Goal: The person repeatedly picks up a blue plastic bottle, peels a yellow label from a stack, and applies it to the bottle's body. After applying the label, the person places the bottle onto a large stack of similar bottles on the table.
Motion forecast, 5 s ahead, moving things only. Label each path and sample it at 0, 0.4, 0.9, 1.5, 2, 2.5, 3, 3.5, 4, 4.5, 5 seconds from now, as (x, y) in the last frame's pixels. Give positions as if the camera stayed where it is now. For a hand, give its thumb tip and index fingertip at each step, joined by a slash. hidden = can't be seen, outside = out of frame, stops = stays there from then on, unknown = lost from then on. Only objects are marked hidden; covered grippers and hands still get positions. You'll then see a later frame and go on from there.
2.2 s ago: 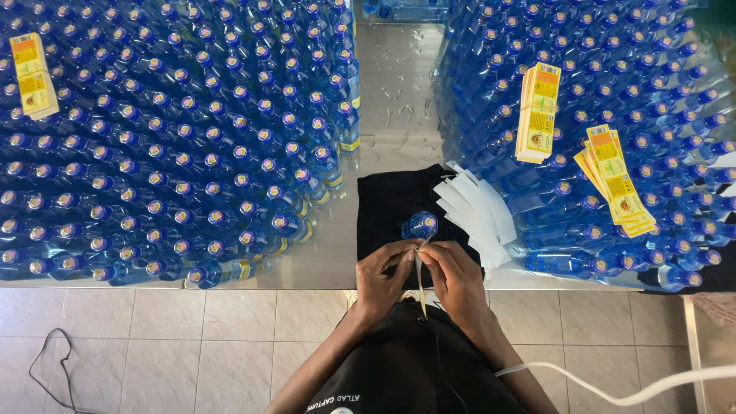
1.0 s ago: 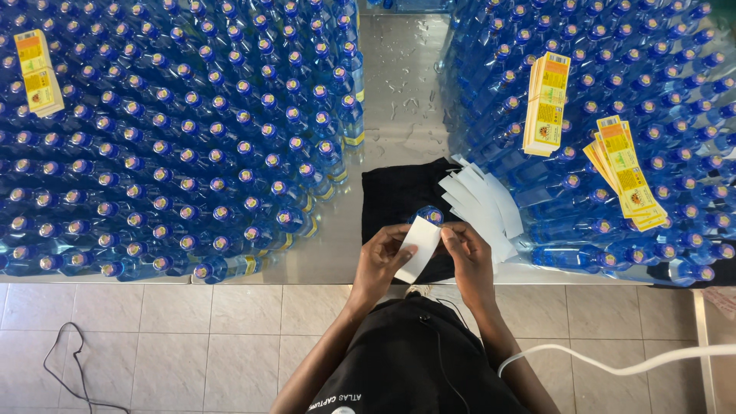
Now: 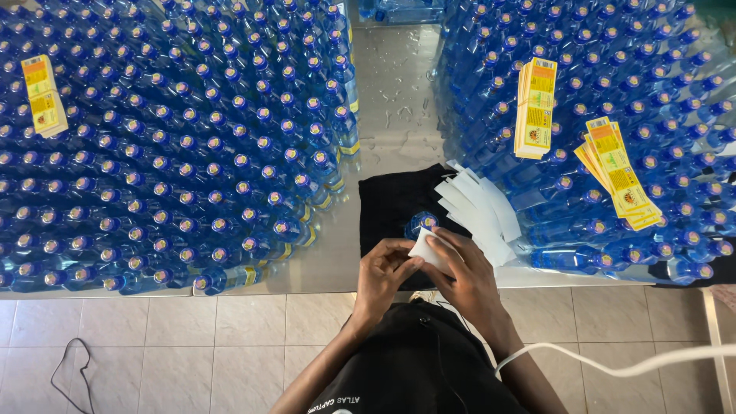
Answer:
yellow label: (430, 250) (423, 253) (437, 255) (417, 246) (424, 253) (423, 246) (472, 271) (524, 253) (572, 278) (440, 281) (369, 253)
white backing strip: hidden hidden hidden hidden hidden hidden hidden (494, 231) (493, 209) hidden hidden
left hand: (423, 259)/(416, 243) (420, 250)/(419, 244) (431, 250)/(432, 239) (390, 222)/(384, 206) (418, 236)/(412, 218) (437, 267)/(434, 236) (476, 244)/(486, 241) (492, 214)/(501, 217) (491, 203)/(468, 185) (442, 280)/(431, 264) (352, 255)/(350, 246)
right hand: (421, 263)/(426, 238) (417, 259)/(422, 242) (442, 245)/(436, 239) (434, 283)/(432, 278) (443, 239)/(436, 240) (454, 243)/(448, 239) (482, 260)/(477, 254) (545, 267)/(542, 258) (592, 287)/(589, 280) (457, 260)/(448, 245) (400, 231)/(419, 217)

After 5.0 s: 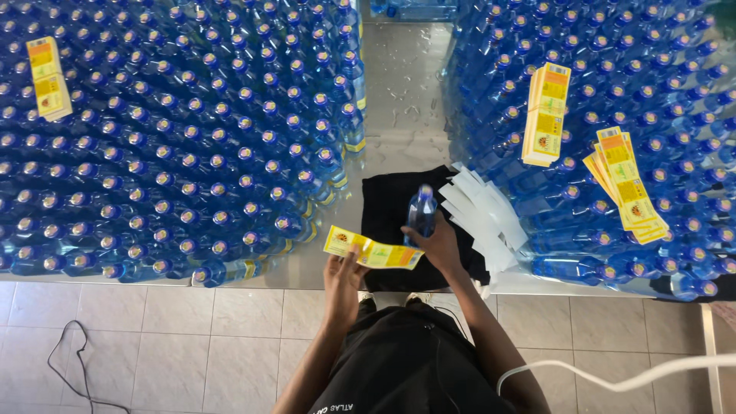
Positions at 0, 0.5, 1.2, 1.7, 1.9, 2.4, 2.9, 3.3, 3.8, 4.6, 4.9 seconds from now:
blue plastic bottle: (421, 215) (418, 223) (419, 227) (419, 227) (419, 227) (419, 227) (419, 227) (414, 223) (410, 213) (406, 248) (354, 237)
yellow label: (371, 250) (398, 234) (419, 249) (417, 250) (417, 251) (418, 250) (414, 247) (408, 244) (395, 236) (386, 266) (350, 250)
left hand: (354, 251)/(353, 242) (385, 236)/(386, 234) (409, 246)/(401, 252) (408, 244)/(400, 251) (408, 245)/(400, 252) (409, 245)/(400, 252) (410, 243)/(399, 245) (409, 240)/(399, 242) (383, 249)/(355, 232) (403, 273)/(383, 240) (356, 257)/(329, 241)
right hand: (403, 229)/(423, 216) (416, 246)/(424, 231) (436, 246)/(436, 254) (437, 248)/(437, 252) (437, 249)/(437, 252) (437, 250)/(437, 253) (434, 254)/(457, 238) (412, 240)/(428, 233) (401, 240)/(405, 220) (380, 275)/(391, 249) (346, 251)/(356, 229)

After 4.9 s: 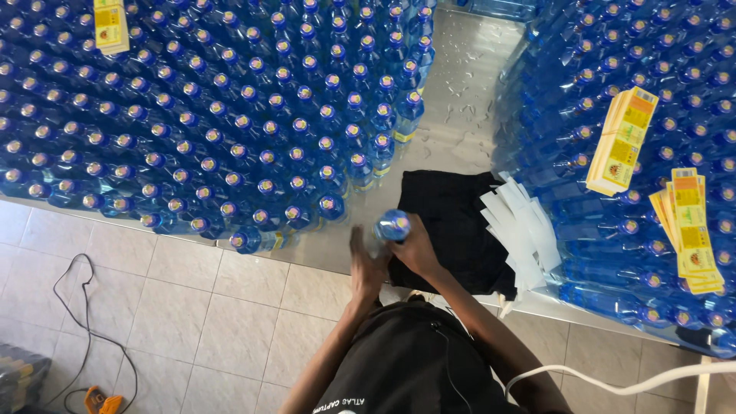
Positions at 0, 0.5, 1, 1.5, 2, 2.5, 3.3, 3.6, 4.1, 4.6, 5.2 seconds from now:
blue plastic bottle: (392, 229) (361, 197) stops
blue plastic bottle: hidden hidden hidden (582, 246) (582, 238) (465, 239) (467, 245) stops
yellow label: hidden hidden hidden (673, 217) (702, 215) (625, 235) (476, 229) (475, 236) (471, 243) (472, 247) (482, 261)
left hand: (386, 249)/(361, 227) (365, 229)/(390, 226) (542, 293)/(553, 234) (585, 247)/(591, 210) (589, 248)/(600, 221) (481, 217)/(456, 199) (452, 211)/(452, 210) (461, 233)/(463, 232) (463, 240)/(465, 234) (464, 238)/(465, 235) (478, 245)/(481, 245)
right hand: (380, 241)/(393, 221) (375, 242)/(380, 223) (579, 254)/(546, 216) (675, 244)/(704, 240) (702, 240)/(715, 236) (638, 264)/(644, 254) (482, 268)/(486, 257) (468, 248)/(488, 231) (466, 251)/(477, 237) (467, 256)/(478, 241) (493, 248)/(488, 242)

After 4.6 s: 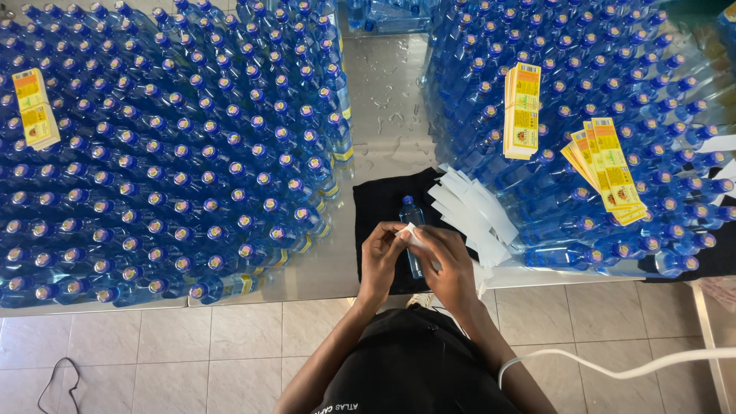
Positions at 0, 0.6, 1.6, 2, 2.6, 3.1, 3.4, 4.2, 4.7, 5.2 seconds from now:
yellow label: (414, 237) (428, 248) (428, 242) (443, 252) (458, 224) (568, 257) (527, 240) (407, 214) (420, 257) (424, 239)
white backing strip: hidden hidden hidden hidden (414, 224) (446, 215) (464, 208) hidden hidden hidden
left hand: (407, 232)/(408, 229) (421, 234)/(425, 233) (415, 233)/(408, 221) (435, 236)/(440, 230) (396, 219)/(407, 231) (421, 204)/(427, 204) (447, 202)/(427, 185) (402, 225)/(397, 215) (428, 253)/(426, 232) (411, 267)/(416, 269)
right hand: (413, 246)/(416, 229) (434, 233)/(430, 229) (452, 230)/(445, 235) (445, 238)/(439, 236) (487, 231)/(485, 234) (608, 274)/(603, 270) (553, 255)/(554, 255) (450, 242)/(437, 250) (433, 238)/(434, 234) (439, 239)/(441, 244)

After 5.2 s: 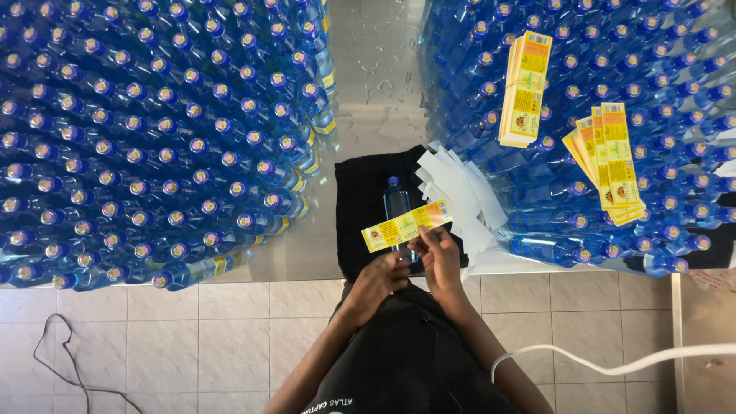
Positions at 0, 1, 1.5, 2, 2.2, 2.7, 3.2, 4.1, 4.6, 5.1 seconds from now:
blue plastic bottle: (399, 217) (399, 217) (399, 217) (396, 219) (393, 217) (387, 205) (399, 240) (267, 267) hidden hidden
yellow label: (406, 225) (403, 244) (403, 244) (392, 241) (388, 239) (371, 230) (368, 239) hidden hidden hidden
left hand: (390, 255)/(397, 254) (394, 248)/(388, 257) (396, 247)/(389, 252) (390, 243)/(384, 246) (388, 241)/(381, 245) (357, 249)/(332, 232) (380, 252)/(361, 227) (295, 268)/(269, 258) (205, 272)/(220, 277) (334, 247)/(310, 249)
right hand: (422, 226)/(425, 230) (419, 247)/(422, 244) (416, 245)/(421, 246) (406, 243)/(412, 232) (390, 231)/(406, 225) (380, 233)/(385, 213) (369, 264)/(384, 216) (273, 275)/(266, 257) (380, 249)/(375, 238) (627, 169)/(644, 168)

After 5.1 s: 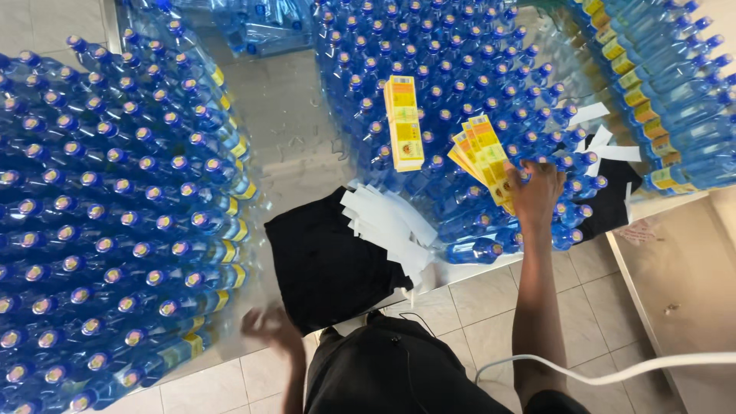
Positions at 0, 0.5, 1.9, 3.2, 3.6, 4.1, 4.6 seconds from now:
blue plastic bottle: hidden (381, 165) (348, 168) (346, 267) (347, 267) (339, 266) (339, 266)
yellow label: hidden hidden (495, 164) (486, 162) (494, 158) (406, 193) (368, 243)
banded bundle of yellow labels: (404, 123) (404, 123) (488, 81) (493, 86) stops
left hand: (278, 306)/(253, 315) (379, 181)/(362, 148) (368, 174)/(341, 152) (351, 252)/(313, 236) (341, 260)/(323, 241) (382, 238)/(381, 220) (360, 251)/(362, 254)
right hand: (508, 167)/(522, 163) (512, 163)/(513, 157) (483, 102)/(501, 58) (496, 165)/(497, 157) (507, 163)/(507, 154) (439, 217)/(437, 211) (364, 263)/(369, 241)

